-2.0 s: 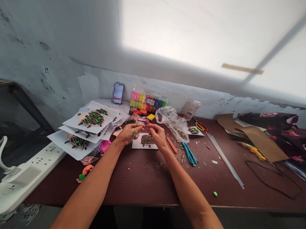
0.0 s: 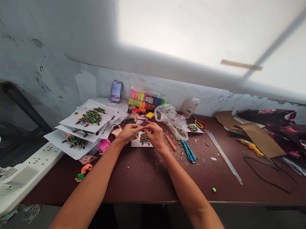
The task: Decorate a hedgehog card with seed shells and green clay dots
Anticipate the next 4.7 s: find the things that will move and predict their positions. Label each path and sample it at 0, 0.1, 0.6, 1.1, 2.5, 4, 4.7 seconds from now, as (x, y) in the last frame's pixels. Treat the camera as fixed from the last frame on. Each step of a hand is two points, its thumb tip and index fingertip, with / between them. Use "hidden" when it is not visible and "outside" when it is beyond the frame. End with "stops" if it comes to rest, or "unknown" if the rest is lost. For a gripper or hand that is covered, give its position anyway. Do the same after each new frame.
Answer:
left hand: (147, 127)/(143, 131) (148, 128)/(143, 131) (143, 125)/(141, 123) (141, 119)/(136, 125) (137, 117)/(134, 125) (142, 121)/(138, 128) (145, 125)/(142, 128)
right hand: (144, 129)/(142, 130) (145, 129)/(143, 131) (151, 128)/(149, 129) (139, 129)/(143, 136) (141, 130)/(139, 129) (145, 127)/(143, 129) (144, 126)/(144, 125)

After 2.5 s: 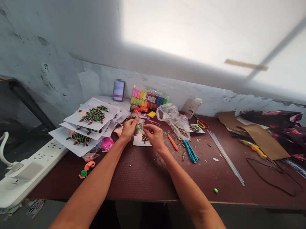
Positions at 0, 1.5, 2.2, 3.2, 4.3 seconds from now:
left hand: (140, 116)/(137, 124) (145, 120)/(140, 127) (148, 124)/(144, 127) (147, 126)/(145, 125) (146, 125)/(144, 124)
right hand: (143, 129)/(141, 128) (147, 126)/(146, 128) (147, 125)/(146, 125) (148, 125)/(148, 127) (146, 126)/(146, 129)

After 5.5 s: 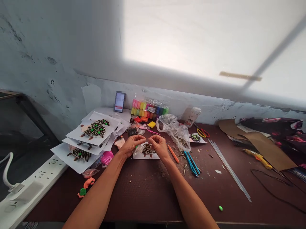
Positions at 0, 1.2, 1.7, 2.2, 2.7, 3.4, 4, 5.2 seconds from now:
right hand: (147, 138)/(149, 141) (149, 140)/(147, 140) (151, 139)/(150, 141) (152, 141)/(149, 141) (148, 143)/(146, 143) (147, 143)/(145, 144) (151, 146)/(145, 144) (143, 143)/(143, 143)

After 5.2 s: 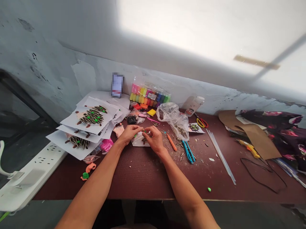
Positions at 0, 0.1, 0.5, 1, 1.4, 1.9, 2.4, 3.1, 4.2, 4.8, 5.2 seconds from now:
right hand: (143, 132)/(143, 132) (145, 131)/(144, 131) (150, 131)/(148, 132) (148, 133)/(145, 133) (147, 132)/(145, 133) (150, 134)/(144, 132) (150, 133)/(145, 131) (152, 129)/(151, 130) (153, 135)/(150, 135) (154, 136)/(149, 134) (156, 136)/(149, 133)

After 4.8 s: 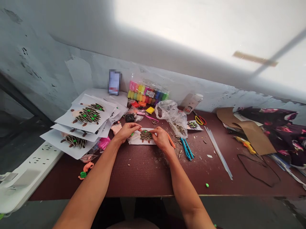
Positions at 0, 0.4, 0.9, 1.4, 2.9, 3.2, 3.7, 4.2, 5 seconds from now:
small clear bag of green clay: (132, 135) (132, 135) (132, 130) (142, 128) (138, 126) stops
left hand: (142, 127)/(141, 128) (143, 127)/(141, 128) (139, 120)/(139, 122) (145, 123)/(144, 125) (140, 120)/(137, 123) stops
right hand: (153, 133)/(148, 132) (154, 133)/(147, 131) (142, 133)/(142, 138) (148, 131)/(147, 133) (151, 133)/(150, 134) stops

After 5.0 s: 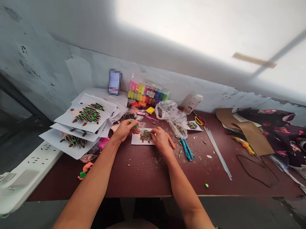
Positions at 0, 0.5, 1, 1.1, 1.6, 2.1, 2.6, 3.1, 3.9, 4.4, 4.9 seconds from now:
small clear bag of green clay: (138, 127) (138, 126) (140, 128) (142, 129) (143, 127) (144, 128) (144, 128) (143, 129) (144, 129) (143, 129) (138, 124)
left hand: (140, 120)/(138, 124) (140, 120)/(138, 124) (142, 121)/(139, 125) (143, 123)/(141, 126) (144, 126)/(144, 126) (146, 127)/(145, 128) (147, 129)/(143, 129) (146, 130)/(144, 130) (148, 130)/(145, 132) (148, 129)/(144, 130) (137, 125)/(139, 120)
right hand: (152, 133)/(150, 133) (152, 134)/(149, 133) (147, 130)/(146, 133) (146, 131)/(145, 134) (148, 130)/(149, 130) (149, 129)/(146, 127) (146, 130)/(146, 131) (145, 131)/(145, 131) (146, 131)/(145, 132) (146, 131)/(145, 132) (155, 124)/(154, 125)

